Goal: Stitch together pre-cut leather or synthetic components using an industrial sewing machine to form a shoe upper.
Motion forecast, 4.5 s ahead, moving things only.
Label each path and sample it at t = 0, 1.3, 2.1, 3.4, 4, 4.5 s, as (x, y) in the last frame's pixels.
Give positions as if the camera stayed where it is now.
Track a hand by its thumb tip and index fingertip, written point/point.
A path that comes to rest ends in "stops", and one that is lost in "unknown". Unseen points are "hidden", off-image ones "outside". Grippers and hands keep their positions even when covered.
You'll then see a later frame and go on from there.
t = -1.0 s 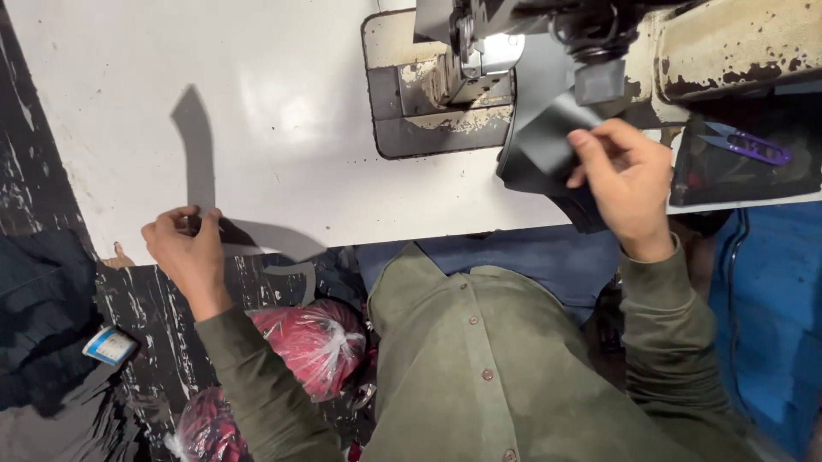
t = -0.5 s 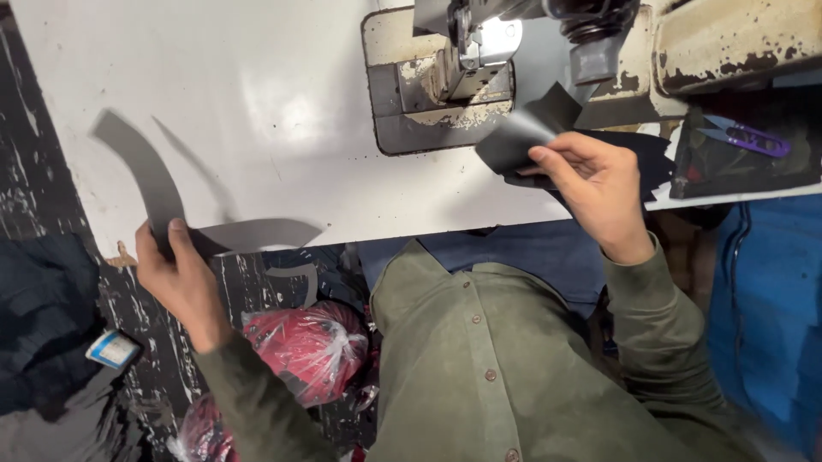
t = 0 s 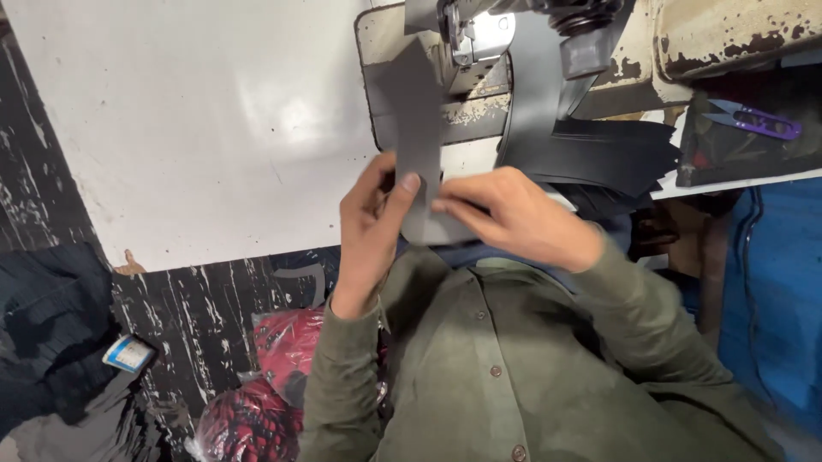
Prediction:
curved gray leather strip: (419, 160) (435, 162) (435, 155) (459, 83) (447, 89) (433, 63)
left hand: (416, 177)/(419, 167) (434, 97)/(436, 70) (436, 69)/(423, 30) (419, 36)/outside (433, 78)/(426, 37) (441, 77)/(435, 42)
right hand: (449, 194)/(434, 180) (425, 229)/(429, 229) (458, 181)/(453, 178) (483, 109)/(483, 103) (469, 123)/(460, 125) (468, 108)/(459, 111)

